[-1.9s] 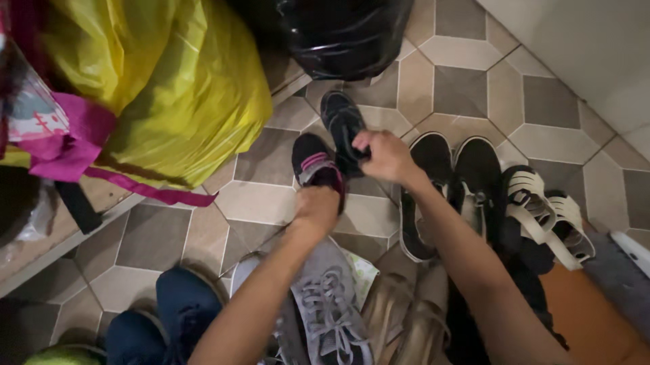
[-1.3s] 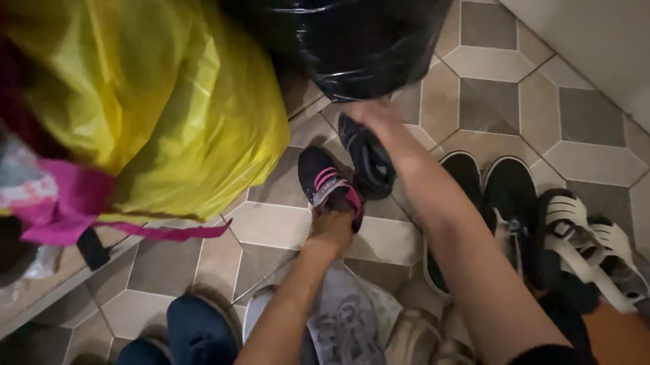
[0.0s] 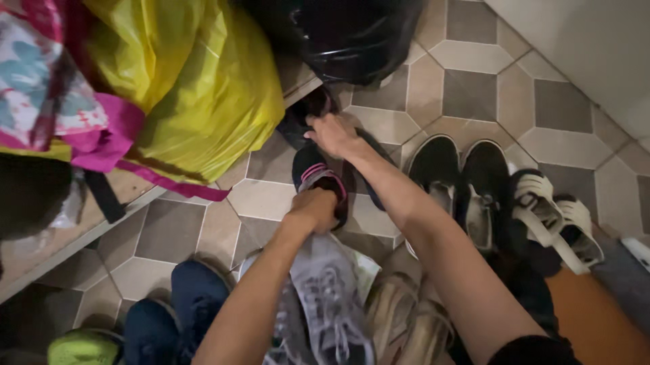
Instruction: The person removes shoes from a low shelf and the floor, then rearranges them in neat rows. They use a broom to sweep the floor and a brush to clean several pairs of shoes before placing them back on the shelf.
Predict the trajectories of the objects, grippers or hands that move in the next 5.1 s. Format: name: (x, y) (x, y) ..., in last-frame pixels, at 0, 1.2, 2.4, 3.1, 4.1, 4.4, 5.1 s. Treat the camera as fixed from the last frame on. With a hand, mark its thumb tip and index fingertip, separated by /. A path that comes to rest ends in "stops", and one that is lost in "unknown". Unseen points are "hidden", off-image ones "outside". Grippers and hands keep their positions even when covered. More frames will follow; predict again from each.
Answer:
black and pink child's sneaker: (319, 180) (397, 197) (500, 162) stops
two small dark shoes, one pink-lined: (308, 114) (447, 126) (544, 178) stops
white broom with gray bristles: (634, 259) (634, 259) (634, 259) (634, 259) outside outside (629, 223)
left hand: (331, 220)/(328, 212) (385, 269)/(408, 251) (407, 183)/(404, 161) (430, 250)/(433, 214) (635, 350)/outside (636, 348)/outside (584, 275)/(577, 200)
right hand: (307, 134)/(310, 124) (471, 118)/(482, 112) (423, 189)/(426, 180) (429, 253)/(437, 223) outside outside outside

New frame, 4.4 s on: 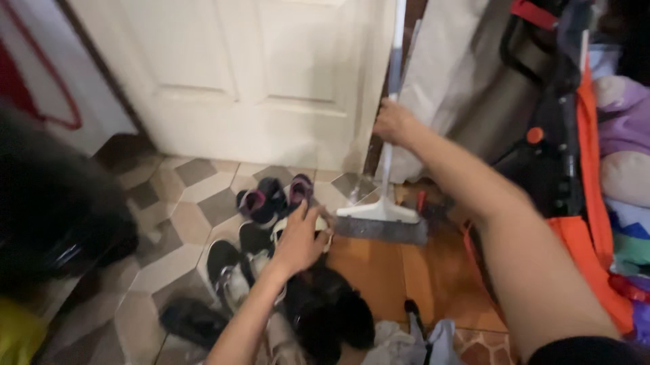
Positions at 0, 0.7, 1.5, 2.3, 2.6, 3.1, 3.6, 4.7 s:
white broom with gray bristles: (388, 152) (239, 184) (144, 338) outside outside outside outside (138, 326)
left hand: (326, 234)/(322, 210) (239, 226)/(205, 201) outside/(123, 358) outside outside outside outside outside
right hand: (391, 137)/(394, 137) (251, 171)/(253, 168) (234, 251)/(234, 243) outside outside outside outside outside/(106, 364)

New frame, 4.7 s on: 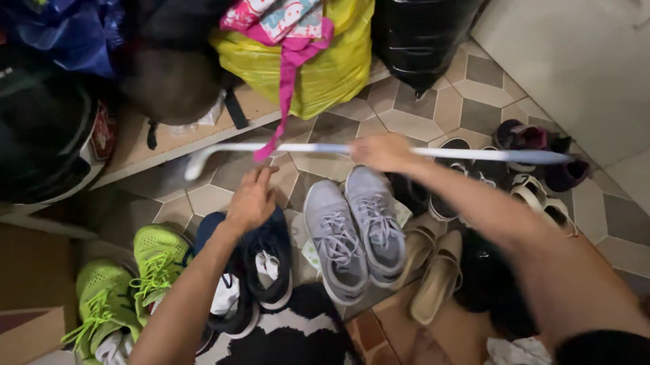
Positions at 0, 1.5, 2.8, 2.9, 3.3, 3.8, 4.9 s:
white broom with gray bristles: (376, 151) (459, 139) (446, 155) (451, 160) (436, 186) (486, 139) (452, 166)
left hand: (274, 193)/(276, 167) (337, 186)/(342, 166) (354, 175)/(359, 157) (352, 176)/(358, 158) (341, 171)/(349, 157) (333, 179)/(343, 165) (327, 177)/(332, 162)
right hand: (356, 157)/(354, 153) (441, 129)/(440, 126) (486, 184)/(497, 199) (507, 198)/(507, 198) (423, 187)/(418, 182) (558, 151)/(562, 148) (444, 169)/(442, 163)

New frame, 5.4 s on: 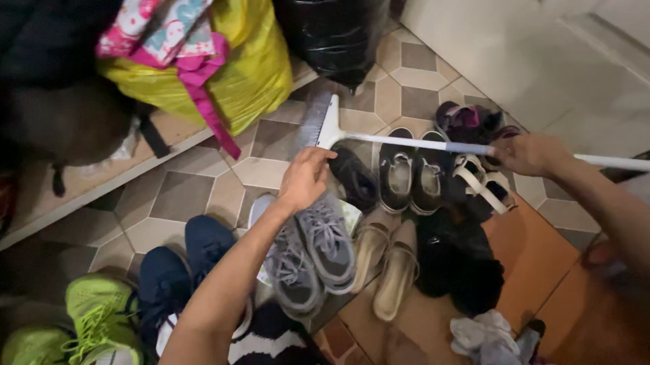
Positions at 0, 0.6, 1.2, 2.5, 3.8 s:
white broom with gray bristles: (477, 149) (520, 148) (570, 188) (536, 139) (294, 151)
left hand: (322, 169)/(331, 155) (368, 167)/(376, 158) (447, 176)/(460, 161) (434, 178)/(446, 163) (265, 118)/(263, 87)
right hand: (490, 152)/(490, 147) (533, 154)/(533, 151) (519, 172)/(531, 181) (515, 138)/(512, 131) (300, 125)/(295, 109)

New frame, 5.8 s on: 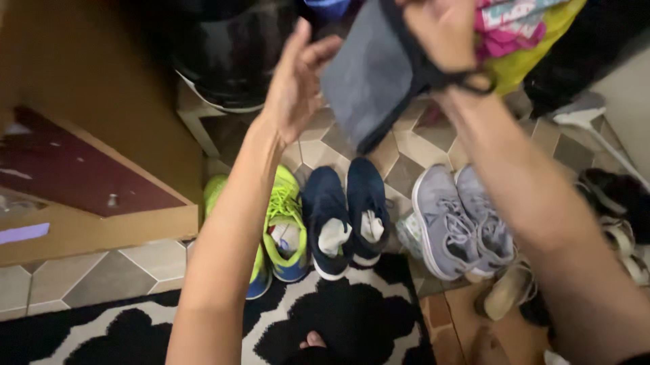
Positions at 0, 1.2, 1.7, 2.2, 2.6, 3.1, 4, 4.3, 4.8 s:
gray cloth with black trim: (374, 76) (408, 182) (373, 242) (377, 223) (445, 130) (436, 100) (291, 192) (314, 147) (419, 85)
navy blue sneaker: (327, 221) (324, 220) (317, 223) (320, 201) (326, 167) (319, 161) (346, 163) (356, 144) (312, 150)
navy blue sneaker: (368, 211) (368, 211) (368, 211) (364, 205) (379, 186) (368, 189) (391, 193) (388, 178) (366, 167)
left hand: (300, 31)/(339, 43) (349, 238)/(337, 241) (356, 231)/(333, 230) (348, 211)/(332, 208) (349, 197)/(334, 188) (338, 201)/(331, 186) (356, 202)/(360, 192) (349, 188)/(352, 179) (329, 176)/(321, 162)
right hand: (392, 8)/outside (409, 186)/(419, 170) (386, 261)/(379, 239) (374, 236)/(385, 218) (437, 154)/(456, 122) (416, 149)/(413, 115) (329, 199)/(295, 199) (331, 159)/(301, 148) (406, 135)/(395, 102)

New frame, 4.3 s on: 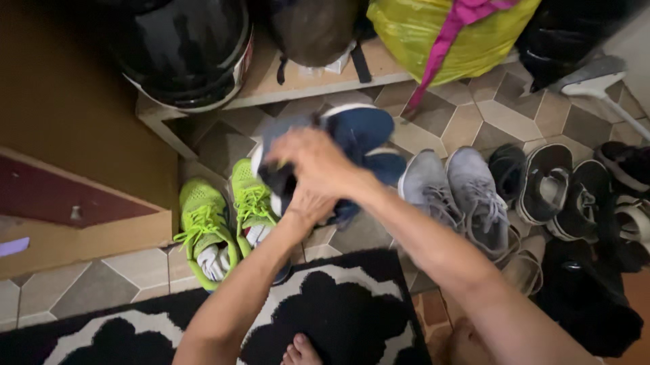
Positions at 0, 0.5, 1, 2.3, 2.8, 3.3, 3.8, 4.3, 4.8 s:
gray cloth with black trim: (284, 147) (397, 74) (362, 109) (362, 247) (394, 150) (395, 166) (390, 150) (312, 150) (316, 160)
navy blue sneaker: (340, 137) (292, 147) (292, 142) (319, 216) (313, 181) (314, 189) (311, 183) (316, 177) (322, 165)
navy blue sneaker: (371, 174) (341, 167) (339, 153) (331, 154) (360, 201) (359, 206) (363, 203) stops
left hand: (332, 185)/(335, 176) (306, 176)/(297, 160) (299, 155)/(292, 155) (310, 171)/(313, 169) (320, 195)/(311, 193) (346, 207)/(324, 193) (313, 176)/(303, 183) (292, 161)/(300, 166) (300, 158)/(308, 167)
right hand: (304, 159)/(270, 149) (386, 129)/(371, 93) (368, 158)/(347, 128) (394, 245)/(377, 224) (403, 168)/(393, 136) (403, 163)/(402, 139) (399, 150)/(403, 130) (330, 193)/(308, 163) (356, 189)/(329, 164)

